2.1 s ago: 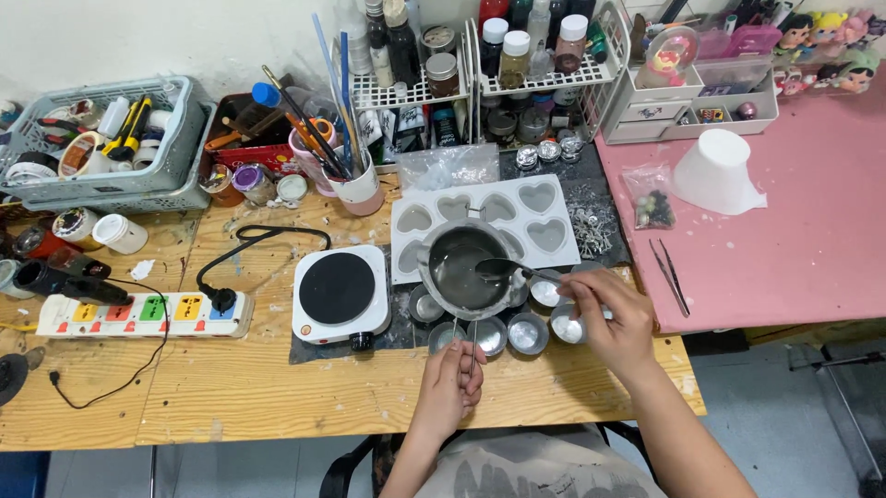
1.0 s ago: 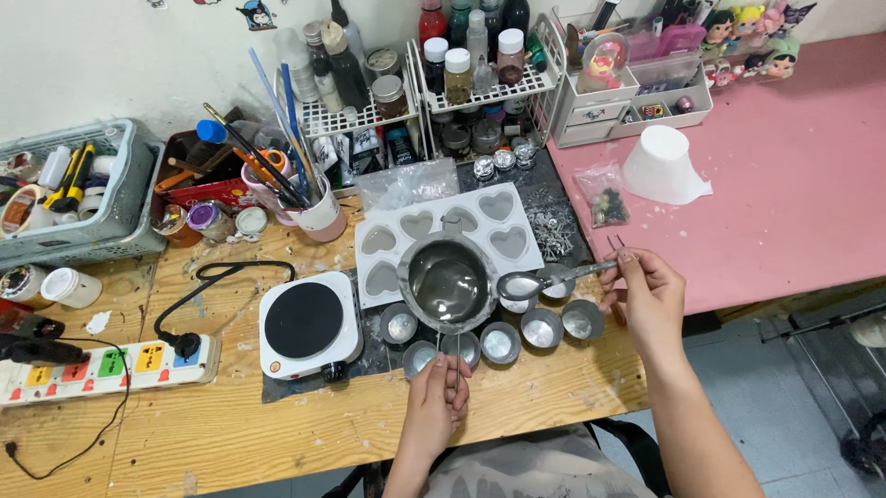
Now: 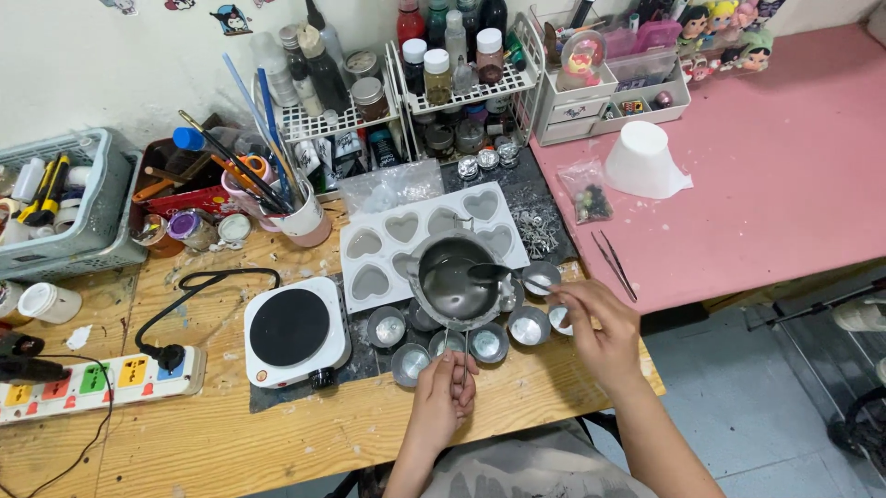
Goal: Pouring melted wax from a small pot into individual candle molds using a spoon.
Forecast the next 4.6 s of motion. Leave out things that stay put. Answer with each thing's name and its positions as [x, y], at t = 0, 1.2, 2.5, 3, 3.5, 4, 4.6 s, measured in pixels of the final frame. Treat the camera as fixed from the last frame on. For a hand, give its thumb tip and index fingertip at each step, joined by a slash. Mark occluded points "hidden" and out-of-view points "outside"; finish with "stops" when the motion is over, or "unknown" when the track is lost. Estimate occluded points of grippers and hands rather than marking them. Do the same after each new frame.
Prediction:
small metal melting pot with wire handle: [458, 279] [440, 278] [447, 277] [494, 269] [497, 270] [470, 266] [481, 268]
metal spoon: [516, 277] [550, 275] [562, 266] [541, 280] [559, 274] [591, 272] [574, 259]
left hand: [447, 350]/[472, 373] [436, 354]/[463, 372] [439, 347]/[467, 368] [479, 344]/[502, 368] [481, 342]/[503, 366] [459, 335]/[484, 359] [468, 336]/[493, 361]
right hand: [563, 294]/[556, 286] [621, 257]/[605, 261] [630, 273]/[620, 268] [585, 270]/[573, 267] [626, 254]/[611, 257] [653, 263]/[640, 262] [641, 273]/[630, 266]

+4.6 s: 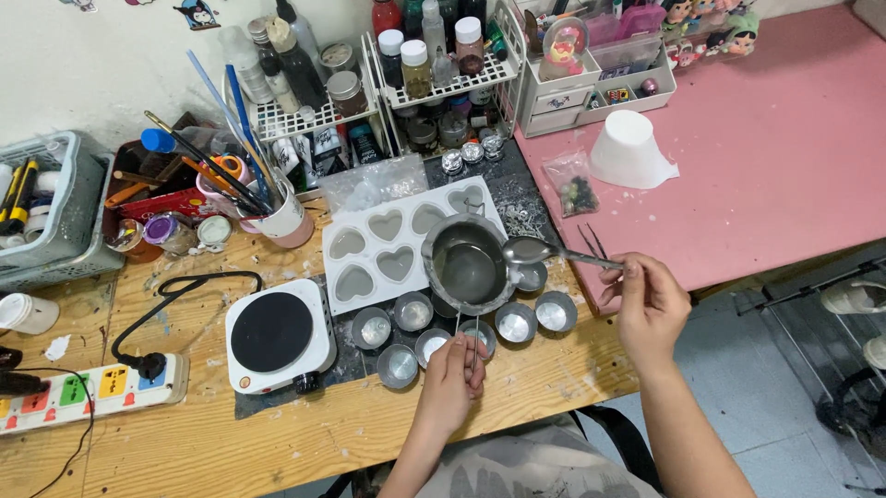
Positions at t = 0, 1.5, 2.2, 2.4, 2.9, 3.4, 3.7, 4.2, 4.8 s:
small metal melting pot with wire handle: [469, 264] [478, 286] [498, 291] [502, 292] [483, 294] [446, 292] [444, 294] [440, 299] [437, 308]
metal spoon: [562, 253] [606, 304] [556, 297] [545, 305] [541, 304] [568, 305] [570, 308] [536, 293] [483, 313]
left hand: [458, 333]/[483, 358] [462, 360]/[489, 387] [478, 366]/[502, 394] [482, 367]/[505, 396] [467, 371]/[492, 397] [438, 370]/[466, 391] [436, 371]/[464, 392] [431, 378]/[460, 399] [428, 391]/[455, 411]
right hand: [629, 265]/[618, 259] [678, 292]/[662, 292] [619, 311]/[608, 305] [595, 309]/[584, 303] [608, 281]/[592, 285] [634, 287]/[618, 288] [620, 304]/[609, 299] [604, 300]/[594, 295] [537, 289]/[525, 292]

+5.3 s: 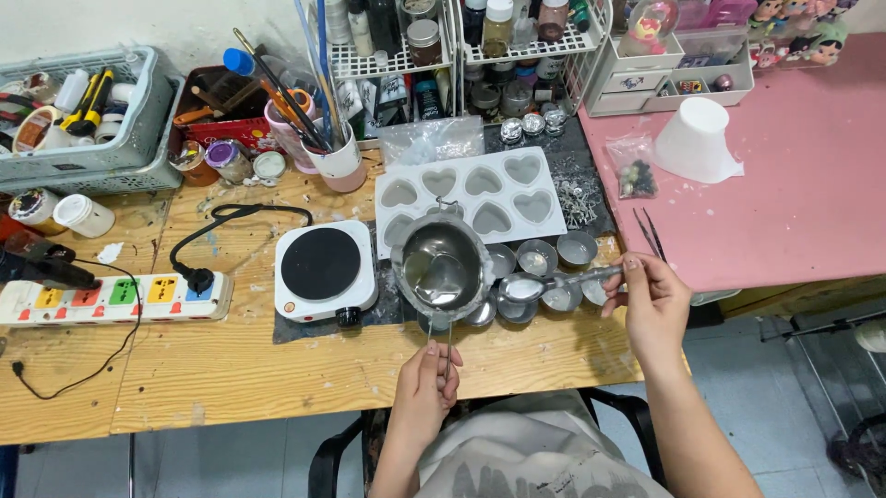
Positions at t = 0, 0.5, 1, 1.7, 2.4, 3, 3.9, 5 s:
small metal melting pot with wire handle: [442, 266] [440, 269] [463, 272] [440, 272] [433, 274] [448, 281] [404, 282] [436, 288]
metal spoon: [561, 279] [554, 290] [508, 280] [556, 276] [557, 284] [485, 283] [528, 281] [479, 291]
left hand: [432, 343]/[457, 365] [430, 345]/[457, 366] [447, 350]/[475, 374] [431, 350]/[458, 372] [424, 352]/[452, 372] [435, 359]/[463, 381] [401, 361]/[432, 379] [425, 372]/[452, 393]
right hand: [632, 259]/[616, 262] [601, 297]/[595, 296] [555, 282]/[546, 277] [629, 251]/[611, 257] [603, 294]/[597, 293] [533, 274]/[523, 273] [587, 253]/[572, 259] [535, 262]/[521, 267]

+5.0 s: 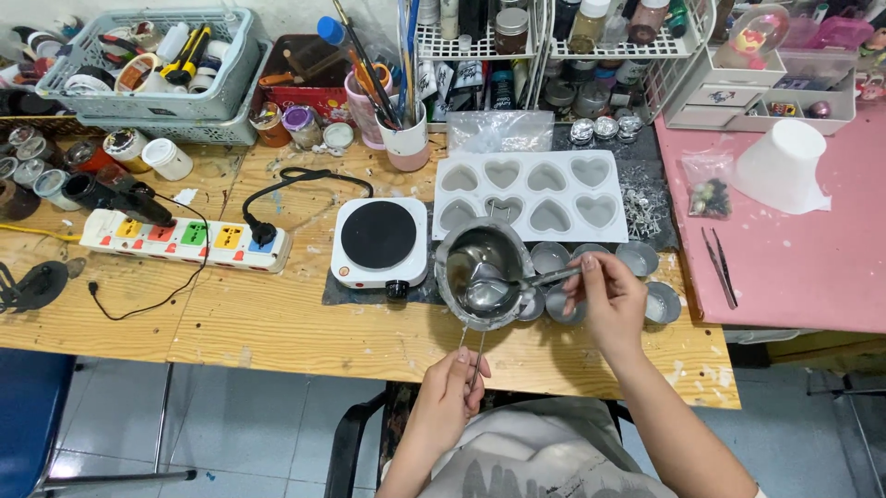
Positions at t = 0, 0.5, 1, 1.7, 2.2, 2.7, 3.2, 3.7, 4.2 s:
small metal melting pot with wire handle: [485, 273] [453, 271] [442, 273] [458, 279] [440, 278] [413, 278] [412, 278] [444, 279] [443, 280]
metal spoon: [526, 282] [573, 277] [568, 275] [491, 286] [512, 273] [529, 283] [525, 276] [481, 278] [486, 284]
left hand: [463, 352]/[486, 377] [440, 350]/[465, 371] [429, 351]/[455, 372] [443, 359]/[465, 382] [429, 359]/[452, 381] [407, 360]/[434, 378] [405, 359]/[434, 377] [431, 361]/[455, 382] [429, 360]/[455, 383]
right hand: [588, 261]/[573, 264] [642, 258]/[628, 261] [637, 275]/[625, 273] [543, 259]/[529, 264] [580, 239]/[564, 248] [577, 276]/[568, 272] [580, 279]/[571, 279] [524, 281]/[515, 277] [548, 253]/[532, 261]

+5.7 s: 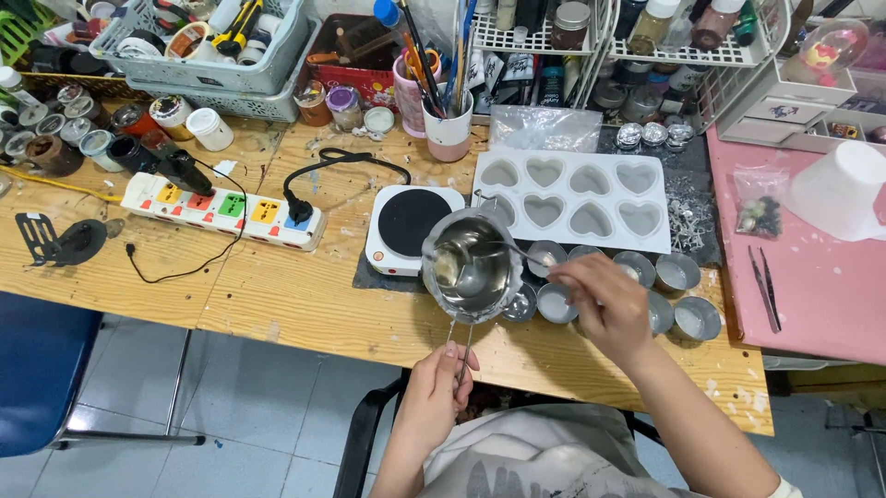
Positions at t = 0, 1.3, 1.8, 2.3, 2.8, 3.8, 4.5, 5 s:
small metal melting pot with wire handle: [471, 266] [473, 251] [475, 252] [517, 250] [598, 254] [581, 243] [607, 260] [564, 252]
metal spoon: [515, 250] [618, 250] [605, 266] [610, 245] [626, 275] [733, 274] [638, 289] [674, 298]
left hand: [451, 347]/[474, 370] [453, 330]/[478, 354] [455, 330]/[480, 354] [489, 326]/[511, 353] [557, 325]/[568, 358] [546, 314]/[561, 345] [565, 328]/[573, 362] [531, 325]/[547, 357]
right hand: [566, 276]/[556, 267] [703, 241]/[682, 244] [623, 287]/[619, 275] [696, 267]/[677, 262] [702, 268]/[681, 268] [777, 305]/[772, 296] [706, 311]/[692, 304] [779, 313]/[755, 310]

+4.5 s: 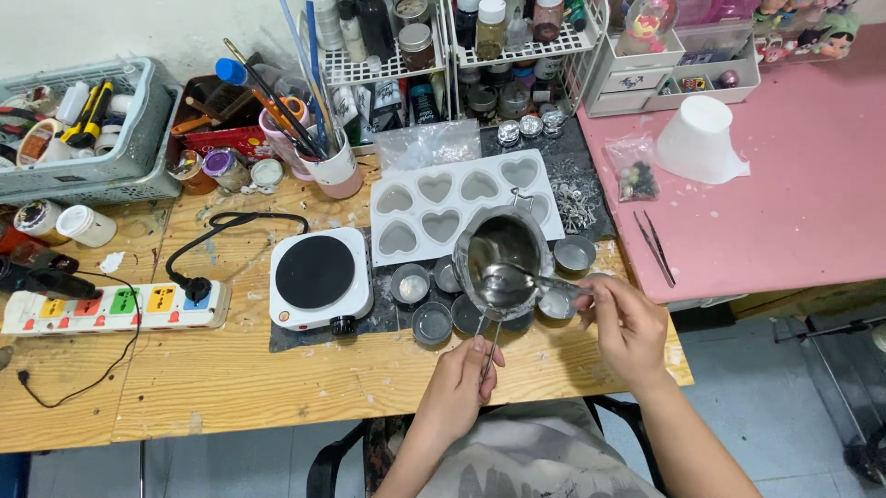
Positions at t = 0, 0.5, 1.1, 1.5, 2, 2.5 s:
small metal melting pot with wire handle: [503, 261] [464, 264] [435, 267] [426, 280] [352, 289] [310, 287]
metal spoon: [537, 281] [573, 279] [558, 278] [464, 287] [479, 260] [427, 273]
left hand: [479, 339]/[498, 368] [449, 344]/[474, 370] [420, 350]/[449, 371] [411, 365]/[438, 388] [350, 376]/[385, 390] [315, 370]/[351, 376]
right hand: [598, 287]/[586, 282] [659, 271]/[641, 272] [641, 289]/[627, 286] [515, 283]/[503, 279] [554, 250]/[539, 252] [481, 290]/[472, 287]

